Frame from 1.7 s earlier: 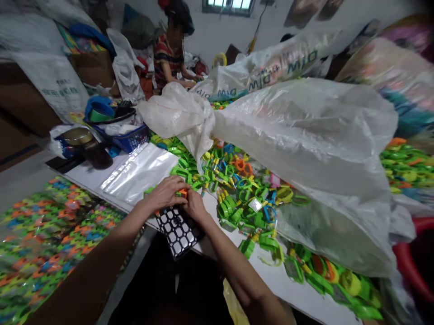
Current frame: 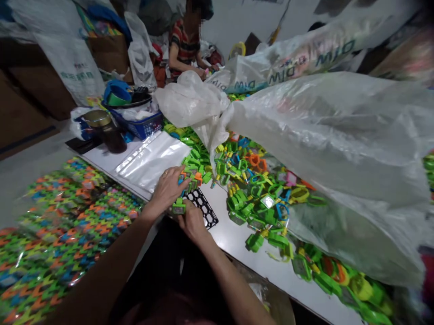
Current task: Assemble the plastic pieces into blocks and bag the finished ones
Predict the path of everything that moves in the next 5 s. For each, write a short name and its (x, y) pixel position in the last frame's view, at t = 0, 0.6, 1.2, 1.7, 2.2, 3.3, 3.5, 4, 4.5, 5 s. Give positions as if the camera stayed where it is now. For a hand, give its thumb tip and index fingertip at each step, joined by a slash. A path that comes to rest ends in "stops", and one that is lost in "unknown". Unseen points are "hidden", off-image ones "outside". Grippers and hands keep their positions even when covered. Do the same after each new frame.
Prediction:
black plastic grid tray: (195, 204) (194, 204) (193, 205) (190, 208) (193, 204) (192, 210) (192, 207) (189, 213) stops
green plastic toy watch: hidden (219, 170) (208, 193) (193, 191) hidden hidden hidden hidden hidden hidden
green plastic toy watch: hidden hidden hidden hidden hidden hidden (219, 179) (200, 193) hidden hidden
left hand: (187, 174)/(184, 165) (180, 181)/(187, 175) (191, 183)/(196, 177) (194, 188)/(194, 184) (190, 180)/(194, 175) (194, 189)/(194, 179) (195, 179)/(197, 171) (203, 193)/(202, 182) (199, 190)/(200, 184) (201, 194)/(200, 181)
right hand: (180, 210)/(177, 203) (220, 180)/(217, 179) (189, 198)/(190, 199) (191, 197)/(188, 194) (230, 184)/(232, 185) unknown

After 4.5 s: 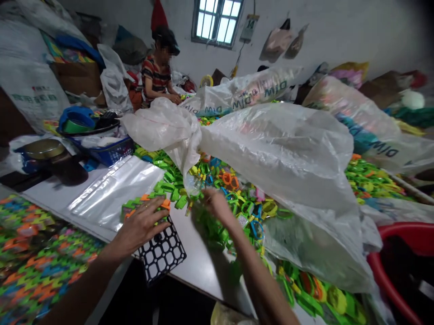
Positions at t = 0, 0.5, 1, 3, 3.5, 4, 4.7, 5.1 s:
black plastic grid tray: (160, 246) (159, 249) (161, 244) (164, 234) (170, 230) (167, 235) (167, 235) (164, 235)
orange plastic toy watch: hidden hidden (233, 183) (233, 183) (233, 183) (235, 173) (196, 228) (171, 231)
left hand: (169, 223)/(171, 215) (173, 226)/(171, 211) (171, 226)/(168, 213) (164, 204)/(163, 192) (161, 227)/(169, 215) (157, 216)/(160, 201) (162, 238)/(164, 215) (159, 228)/(168, 219)
right hand: (204, 201)/(198, 198) (187, 225)/(184, 226) (188, 221)/(185, 221) (155, 245)/(152, 243) (159, 243)/(155, 239) (231, 174)/(232, 172) (179, 252)/(182, 249) (162, 242)/(161, 236)

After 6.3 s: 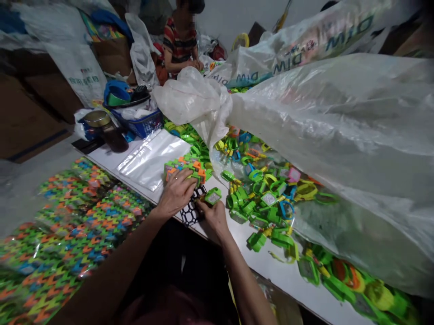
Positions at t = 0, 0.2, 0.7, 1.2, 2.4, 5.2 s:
green plastic toy watch: (212, 196) (198, 193) hidden hidden hidden hidden
green plastic toy watch: hidden hidden (228, 173) (218, 191) hidden hidden
left hand: (194, 183)/(197, 180) (200, 192)/(200, 179) (197, 187)/(196, 179) (202, 187)/(200, 178) (198, 188)/(199, 181) unknown
right hand: (197, 199)/(195, 199) (194, 199)/(191, 196) (234, 180)/(231, 178) (201, 192)/(199, 192) (251, 151)/(253, 149) unknown

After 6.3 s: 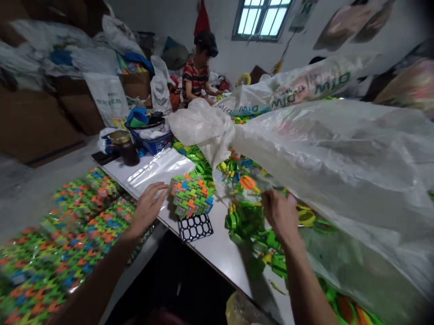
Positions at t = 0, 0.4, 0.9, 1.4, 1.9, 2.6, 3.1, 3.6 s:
orange plastic toy watch: (248, 183) (213, 221) (214, 211) stops
green plastic toy watch: hidden (224, 203) (226, 202) (220, 226) (219, 225) (188, 223) hidden hidden
left hand: (165, 189)/(168, 186) (198, 197)/(200, 188) (195, 191)/(197, 182) (191, 200)/(193, 190) (185, 184)/(188, 177) (193, 194)/(195, 184) (190, 210)/(197, 206) (180, 213)/(190, 207)
right hand: (262, 198)/(261, 199) (224, 236)/(222, 235) (223, 213)/(223, 211) (224, 235)/(218, 231) (219, 245)/(218, 235) (184, 229)/(182, 230) (192, 223)/(189, 216) (230, 208)/(225, 208)

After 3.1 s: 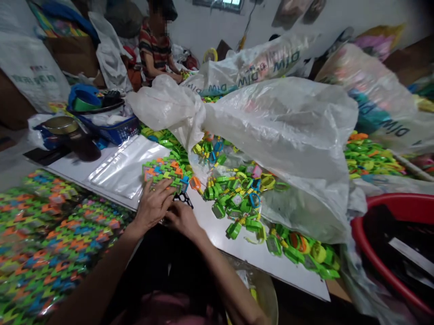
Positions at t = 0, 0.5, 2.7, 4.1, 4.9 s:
orange plastic toy watch: (195, 183) (195, 183) (195, 183) (183, 189) hidden
green plastic toy watch: hidden (205, 188) (180, 201) hidden hidden
left hand: (170, 195)/(177, 190) (160, 200)/(170, 192) (179, 194)/(178, 182) (186, 198)/(185, 188) (186, 199)/(188, 188)
right hand: (175, 208)/(171, 202) (209, 186)/(205, 187) (172, 206)/(170, 201) (176, 204)/(172, 198) (199, 199)/(197, 203)

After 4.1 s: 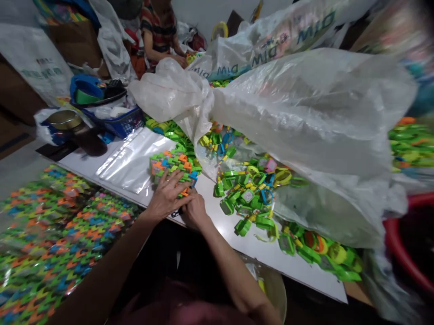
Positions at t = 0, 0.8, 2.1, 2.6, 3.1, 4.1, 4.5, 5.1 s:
green plastic toy watch: hidden hidden hidden hidden hidden hidden (211, 176) (198, 202)
left hand: (191, 196)/(189, 185) (191, 197)/(193, 185) (194, 197)/(193, 185) (194, 195)/(192, 180) (198, 191)/(195, 182) (197, 206)/(198, 191) (198, 187)/(195, 178) (179, 178)/(179, 166)
right hand: (182, 201)/(177, 194) (205, 197)/(203, 200) unknown

